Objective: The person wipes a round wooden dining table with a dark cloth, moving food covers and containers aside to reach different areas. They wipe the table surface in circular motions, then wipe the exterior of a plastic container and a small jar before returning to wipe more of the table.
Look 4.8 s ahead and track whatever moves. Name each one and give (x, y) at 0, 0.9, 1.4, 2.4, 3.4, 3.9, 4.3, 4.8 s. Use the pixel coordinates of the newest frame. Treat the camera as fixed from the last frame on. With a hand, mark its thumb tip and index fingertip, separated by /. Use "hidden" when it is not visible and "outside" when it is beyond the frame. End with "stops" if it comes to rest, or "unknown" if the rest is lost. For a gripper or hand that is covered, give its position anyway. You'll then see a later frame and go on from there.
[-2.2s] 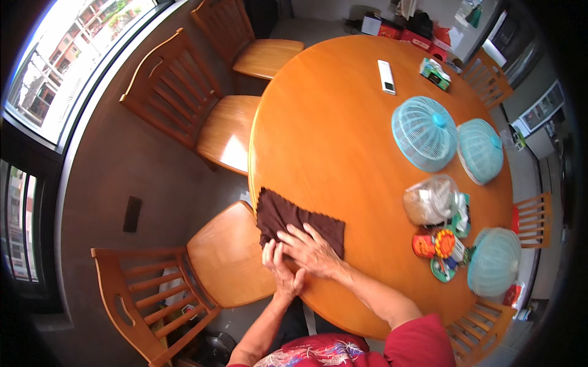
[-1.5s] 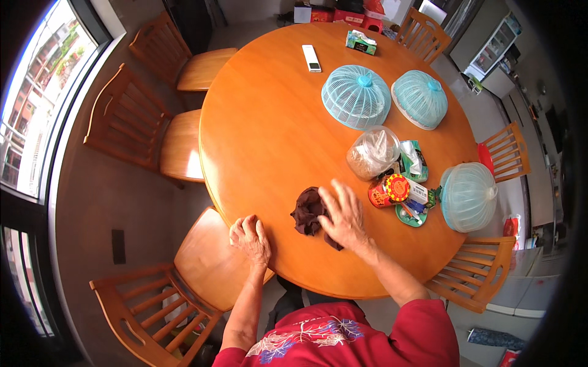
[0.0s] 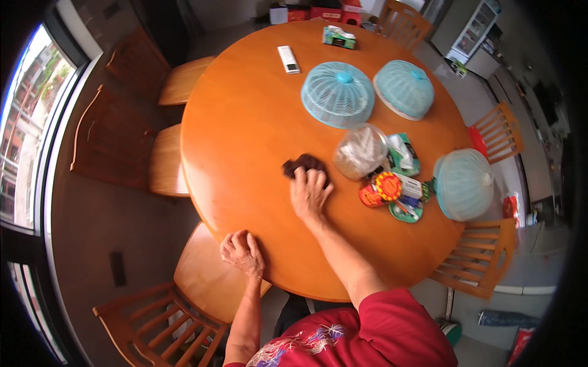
dark brown cloth: (305, 169) (412, 228) (429, 233) (469, 204) hidden hidden hidden (406, 250)
white mesh food cover: (463, 184) (463, 184) (463, 184) (460, 184) (467, 194) (479, 214) (444, 239) (231, 164)
left hand: (249, 236)/(242, 233) (239, 230)/(228, 225) (350, 267)/(347, 260) (426, 200)/(422, 202) (449, 209)/(436, 208) (462, 231)/(452, 217) (391, 269)/(373, 246) (197, 225)/(205, 197)
right hand: (294, 182)/(299, 173) (404, 243)/(411, 232) (417, 244)/(425, 240) (473, 201)/(476, 196) (463, 191)/(457, 192) (463, 213)/(459, 213) (446, 230)/(440, 222) (402, 259)/(400, 252)

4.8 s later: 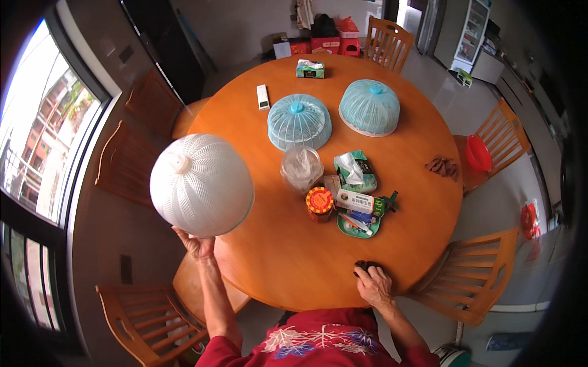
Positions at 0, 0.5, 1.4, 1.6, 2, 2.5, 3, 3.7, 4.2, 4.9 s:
dark brown cloth: (367, 268) (369, 268) (375, 269) (376, 266) (377, 264) (267, 236) (299, 228) (285, 222) (284, 250) (297, 259)
white mesh food cover: (202, 184) (227, 143) (236, 127) stops
clear plastic container: (302, 169) (302, 169) (302, 169) (303, 167) (270, 216) (296, 246) (282, 248) (284, 247) (258, 248) (267, 289)
left hand: (175, 226)/(186, 208) (203, 168)/(213, 161) (306, 195)/(278, 164) (314, 190)/(289, 160) (283, 237)/(258, 206) (303, 266)/(279, 243) (305, 261)/(268, 236) (304, 263)/(268, 238) (282, 255)/(252, 247) (248, 312)/(242, 268)
right hand: (362, 277)/(359, 269) (365, 275)/(363, 267) (368, 278)/(374, 265) (372, 275)/(377, 261) (374, 267)/(376, 257) (261, 253)/(261, 248) (294, 241)/(294, 227) (268, 210)/(271, 212) (284, 254)/(285, 233) (296, 243)/(281, 248)

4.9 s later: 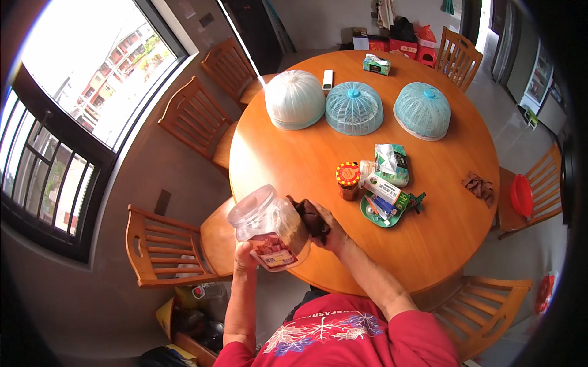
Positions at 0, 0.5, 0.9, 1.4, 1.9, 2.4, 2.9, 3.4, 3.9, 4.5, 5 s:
dark brown cloth: (311, 219) (318, 217) (304, 213) (275, 186) (296, 192) (289, 170) (266, 219) (298, 164) (281, 185) (305, 225) (328, 235)
clear plastic container: (271, 228) (276, 207) (272, 222) (241, 204) (265, 163) (250, 147) (267, 159) (280, 192) (289, 220) (269, 144) (279, 135)
left hand: (248, 245)/(261, 212) (290, 232)/(247, 203) (276, 257)/(256, 212) (214, 226)/(232, 187) (242, 175)/(257, 159) (222, 154)/(246, 144) (252, 164)/(255, 159) (284, 219)/(274, 183) (286, 253)/(285, 199) (289, 162)/(260, 143) (293, 149)/(264, 137)
right hand: (314, 204)/(300, 205) (314, 215)/(314, 202) (291, 188)/(291, 189) (272, 172)/(263, 171) (298, 181)/(295, 177) (295, 172)/(303, 157) (275, 221)/(273, 201) (302, 155)/(298, 150) (277, 185)/(276, 184) (304, 226)/(303, 218) (325, 244)/(328, 231)

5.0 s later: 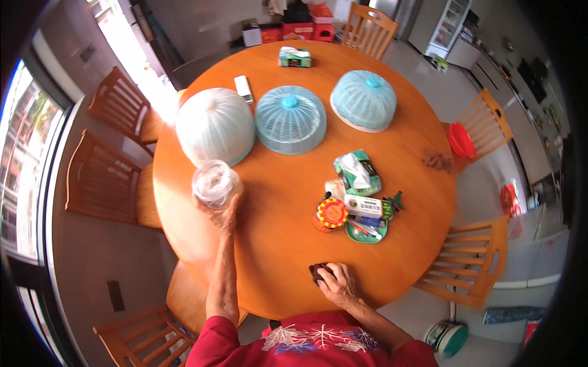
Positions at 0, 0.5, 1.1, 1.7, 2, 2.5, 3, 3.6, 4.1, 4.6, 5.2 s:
dark brown cloth: (321, 272) (359, 221) (326, 194) (296, 265) (302, 245) (331, 284) (308, 302) (294, 300) (306, 274) (295, 300) (285, 309)
sauce jar with red and yellow lid: (330, 215) (330, 215) (317, 213) (315, 279) (310, 290) (299, 288) (277, 302) (267, 328) (271, 325) (253, 313) (258, 327)
left hand: (236, 194)/(194, 190) (312, 241)/(281, 212) (333, 218)/(311, 199) (326, 280)/(298, 251) (331, 290)/(292, 259) (321, 292)/(287, 258) (307, 305)/(269, 267) (303, 319)/(240, 287) (308, 317)/(239, 283) (281, 296)/(227, 277) (284, 320)/(220, 294)
right hand: (321, 281)/(320, 270) (360, 216)/(364, 203) (315, 202)/(317, 193) (297, 260)/(289, 257) (317, 225)/(294, 237) (340, 283)/(341, 270) (316, 298)/(309, 277) (297, 286)/(265, 276) (306, 262)/(273, 262) (298, 308)/(291, 281) (285, 297)/(261, 284)

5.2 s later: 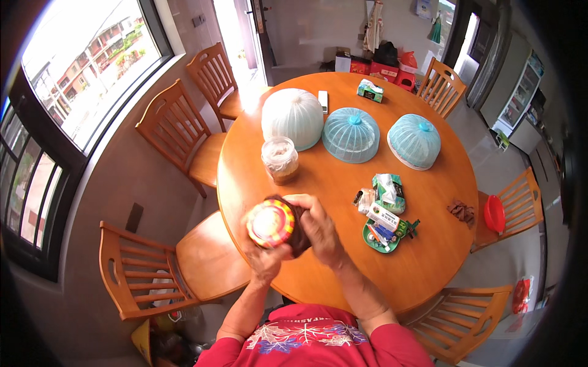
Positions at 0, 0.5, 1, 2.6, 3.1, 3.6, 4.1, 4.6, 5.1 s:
dark brown cloth: (297, 229) (303, 238) (301, 241) (306, 254) (311, 251) (317, 252) (315, 253) (319, 254) (341, 233)
sauce jar with red and yellow lid: (273, 225) (271, 216) (271, 211) (275, 241) (295, 209) (317, 163) (316, 153) stops
small bottle with black cap: (358, 196) (358, 196) (358, 196) (358, 196) (358, 196) (358, 196) (358, 196) (358, 196) (328, 204)
left hand: (290, 243)/(252, 210) (276, 230)/(244, 192) (294, 227)/(273, 193) (294, 258)/(269, 216) (313, 225)/(294, 202) (326, 175)/(307, 154) (327, 162)/(303, 145) (357, 206)/(351, 193) (321, 203)/(321, 200)
right hand: (303, 214)/(289, 203) (312, 222)/(296, 202) (304, 250)/(312, 215) (292, 220)/(274, 231) (315, 244)/(311, 243) (311, 273)/(317, 253) (311, 271)/(316, 253) (315, 266)/(314, 251) (335, 238)/(342, 227)

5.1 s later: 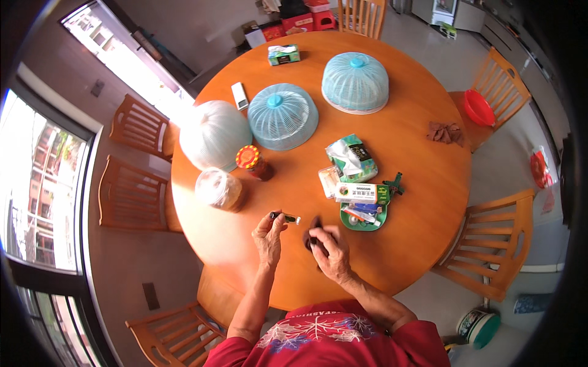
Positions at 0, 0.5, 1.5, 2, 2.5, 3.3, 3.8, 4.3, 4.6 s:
dark brown cloth: (315, 239) (298, 257) (281, 280) (299, 268) (304, 253) (293, 175) (290, 225) stops
small bottle with black cap: (285, 217) (262, 259) (262, 274) (279, 279) (260, 230) (258, 194) (261, 191) (259, 185) (259, 185)
left hand: (281, 215)/(281, 210) (252, 253)/(255, 243) (265, 272)/(268, 252) (291, 276)/(277, 267) (266, 225)/(260, 226) (264, 192)/(258, 188) (269, 193)/(258, 186) (214, 167)/(193, 160) (205, 122)/(194, 128)
right hand: (312, 245)/(312, 233) (298, 261)/(297, 245) (281, 298)/(276, 279) (300, 250)/(290, 247) (308, 265)/(308, 252) (289, 194)/(289, 176) (297, 248)/(289, 233) (299, 250)/(291, 235) (299, 253)/(290, 237)

